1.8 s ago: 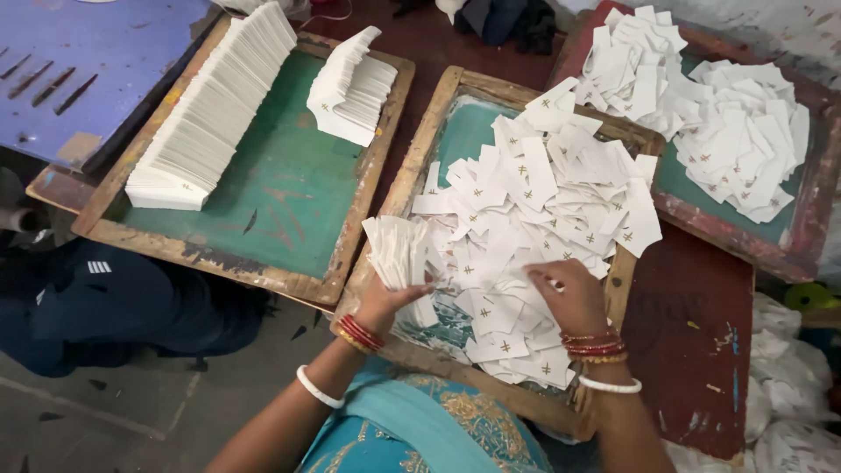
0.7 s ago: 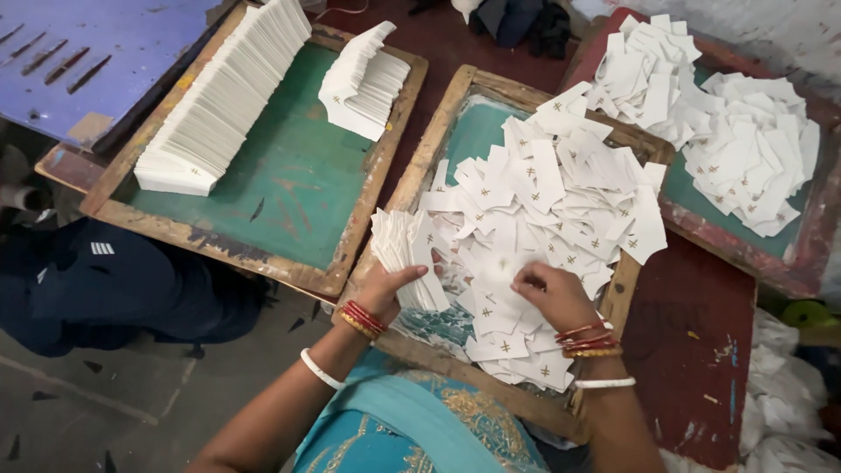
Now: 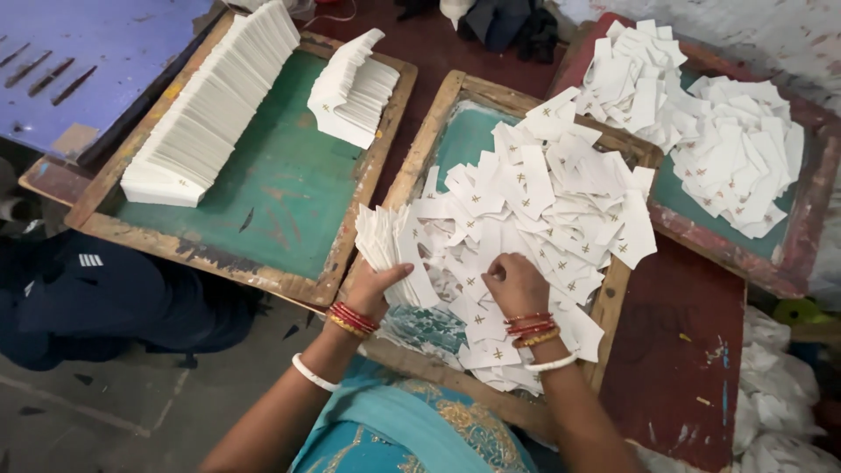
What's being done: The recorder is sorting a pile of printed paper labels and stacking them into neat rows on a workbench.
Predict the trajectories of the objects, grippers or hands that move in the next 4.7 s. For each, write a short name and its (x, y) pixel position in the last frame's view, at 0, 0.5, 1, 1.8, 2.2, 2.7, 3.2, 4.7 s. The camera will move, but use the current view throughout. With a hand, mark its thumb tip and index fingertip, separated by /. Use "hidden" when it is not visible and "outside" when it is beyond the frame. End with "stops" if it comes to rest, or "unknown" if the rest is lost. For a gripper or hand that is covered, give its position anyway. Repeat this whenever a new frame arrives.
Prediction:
stack of white printed labels: (390, 243) (379, 240) (419, 259) (642, 321) (657, 360) (667, 364) (673, 369) (671, 376)
left hand: (408, 270)/(405, 239) (401, 269)/(407, 250) (442, 293)/(441, 261) (566, 336)/(580, 264) (642, 362)/(694, 317) (649, 365)/(697, 319) (654, 358)/(681, 338) (651, 358)/(667, 336)
right hand: (487, 275)/(500, 272) (492, 279)/(489, 271) (468, 272)/(491, 256) (599, 339)/(611, 321) (643, 373)/(653, 361) (653, 386)/(692, 361) (666, 371)/(698, 370) (666, 394)/(694, 377)

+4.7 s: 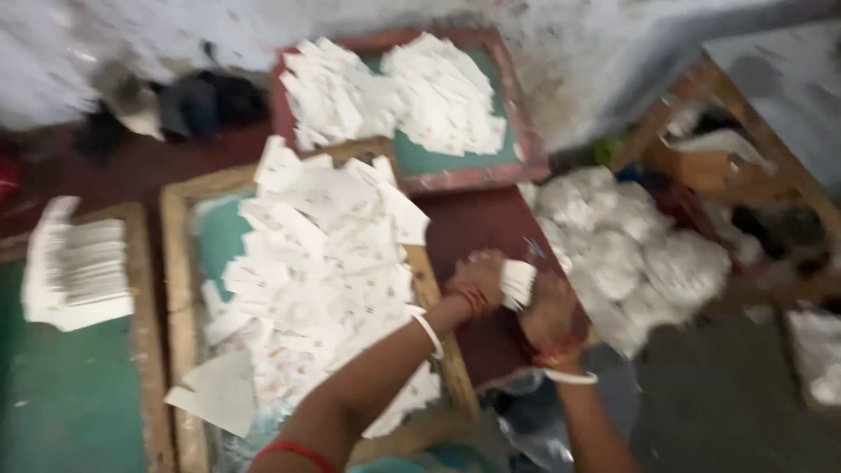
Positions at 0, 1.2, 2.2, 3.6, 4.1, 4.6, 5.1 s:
stack of white printed labels: (516, 284) (93, 322) (78, 322) stops
bundle of white printed labels: hidden hidden hidden (193, 398) (205, 378) (231, 370) (149, 397)
left hand: (496, 281)/(496, 255) (84, 348)/(72, 309) (103, 365)/(80, 331) (198, 403)/(212, 394) (211, 383)/(227, 378) (251, 389)/(260, 385) (167, 393)/(182, 392)
right hand: (525, 299)/(532, 271) (115, 342)/(96, 311) (275, 286)/(253, 269) (259, 330)/(255, 324) (271, 291)/(266, 268) (233, 329)/(229, 327) (267, 305)/(262, 301)

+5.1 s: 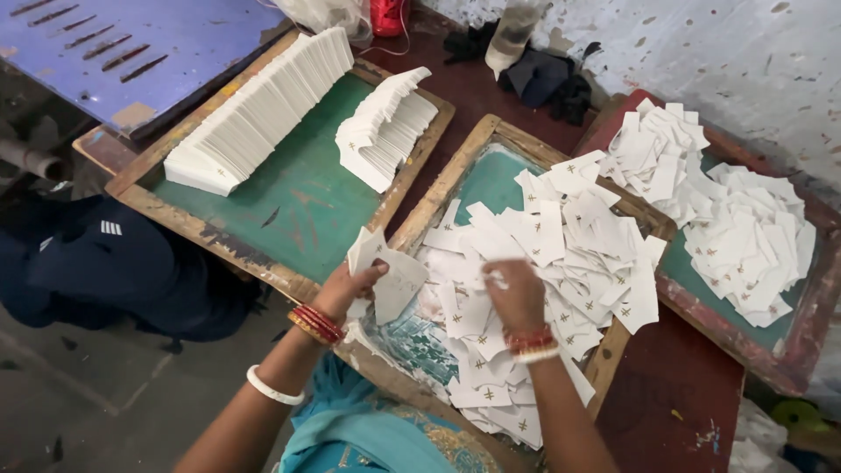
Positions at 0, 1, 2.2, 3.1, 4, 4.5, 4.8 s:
bundle of white printed labels: (368, 256) (382, 263) (370, 245) (396, 273) (390, 273) (401, 285) (384, 275)
left hand: (383, 267)/(381, 271) (384, 276)/(389, 285) (375, 262)/(380, 268) (411, 291)/(408, 294) (395, 286)/(398, 289) (418, 302)/(422, 304) (388, 286)/(396, 294)
right hand: (486, 276)/(486, 270) (500, 252)/(507, 242) (542, 255)/(561, 246) (484, 280)/(483, 273) (495, 297)/(494, 295) (485, 321)/(480, 311) (456, 307)/(460, 297)

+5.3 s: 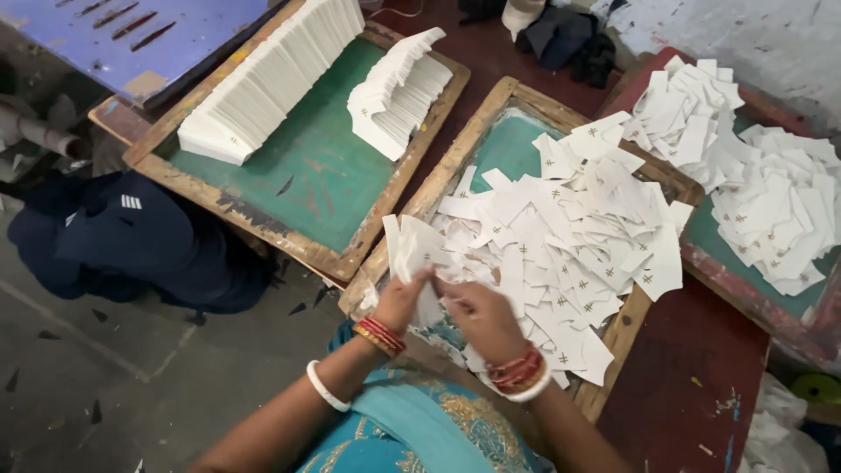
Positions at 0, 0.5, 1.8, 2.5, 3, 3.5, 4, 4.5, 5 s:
bundle of white printed labels: (420, 258) (414, 240) (412, 253) (386, 225) (387, 227) (371, 221) (391, 228) (399, 233) (443, 260)
left hand: (432, 271)/(441, 281) (426, 261)/(413, 259) (424, 254)/(426, 264) (405, 244)/(397, 240) (404, 240)/(404, 245) (388, 233)/(390, 235) (405, 237)/(404, 246) (408, 262)/(412, 261) (456, 296)/(458, 280)
right hand: (452, 298)/(453, 285) (490, 307)/(485, 298) (504, 247)/(503, 239) (516, 294)/(518, 282) (485, 289)/(491, 263) (533, 281)/(537, 267) (526, 308)/(522, 295) (443, 289)/(444, 268) (460, 268)/(458, 259)

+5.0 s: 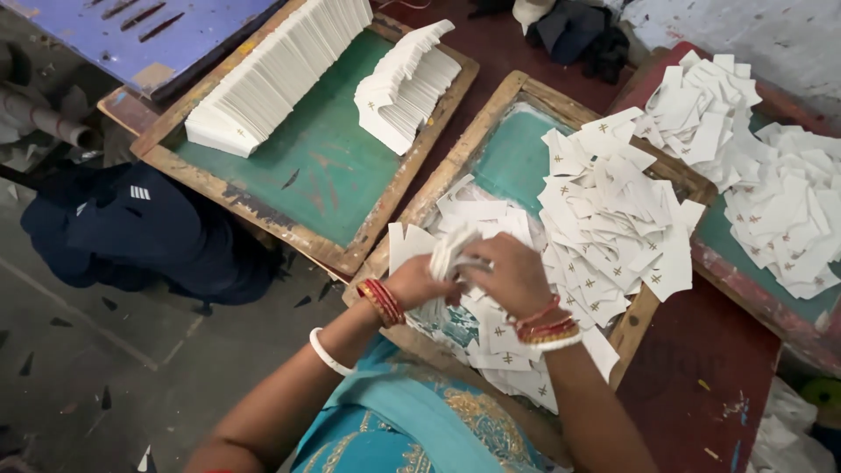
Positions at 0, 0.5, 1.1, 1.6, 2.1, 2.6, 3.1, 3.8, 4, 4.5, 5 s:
bundle of white printed labels: (451, 256) (408, 236) (423, 276) (434, 261) (405, 247) (417, 240) (437, 254) (449, 260) (473, 265) (417, 249) (430, 244)
left hand: (463, 293)/(465, 277) (423, 266)/(420, 252) (426, 285)/(432, 281) (451, 298)/(453, 275) (428, 268)/(424, 260) (437, 265)/(437, 255) (459, 290)/(453, 281) (473, 301)/(468, 286) (498, 312)/(495, 278) (437, 284)/(440, 272) (457, 284)/(459, 272)
right hand: (468, 266)/(467, 256) (484, 258)/(484, 252) (494, 249)/(503, 226) (446, 281)/(442, 274) (467, 233)/(468, 231) (542, 332)/(535, 301) (536, 307)/(537, 302) (531, 299)/(532, 288) (506, 285)/(503, 266) (534, 340)/(528, 328) (525, 255)/(523, 247)

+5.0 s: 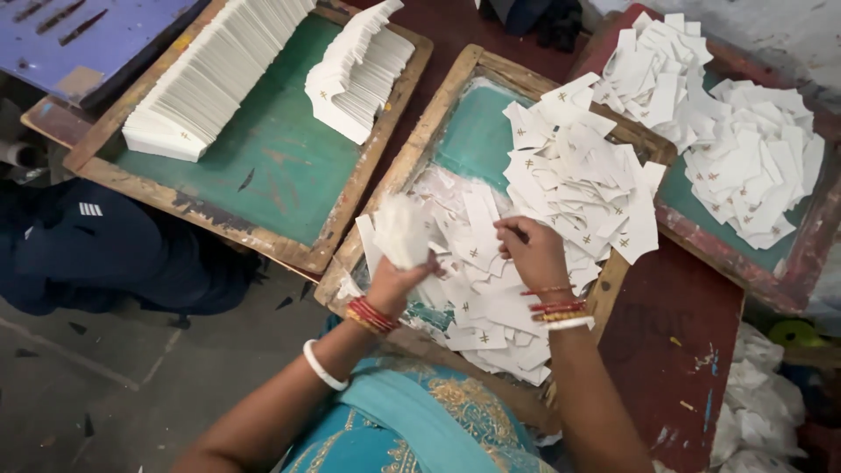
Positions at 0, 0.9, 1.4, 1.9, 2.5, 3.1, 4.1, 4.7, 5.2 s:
bundle of white printed labels: (402, 231) (418, 249) (387, 236) (363, 220) (377, 222) (378, 219) (433, 241) (387, 230) (415, 223)
left hand: (433, 269)/(434, 257) (434, 283)/(425, 237) (415, 260)/(415, 245) (384, 239)/(385, 230) (400, 258)/(399, 243) (395, 252)/(391, 220) (447, 279)/(453, 253) (402, 262)/(407, 243) (419, 253)/(425, 239)
right hand: (498, 233)/(495, 225) (436, 260)/(432, 252) (424, 259)/(423, 243) (494, 254)/(490, 245) (497, 255)/(503, 245) (494, 246)/(494, 238) (541, 300)/(537, 275) (527, 319)/(526, 307) (513, 296)/(508, 286)

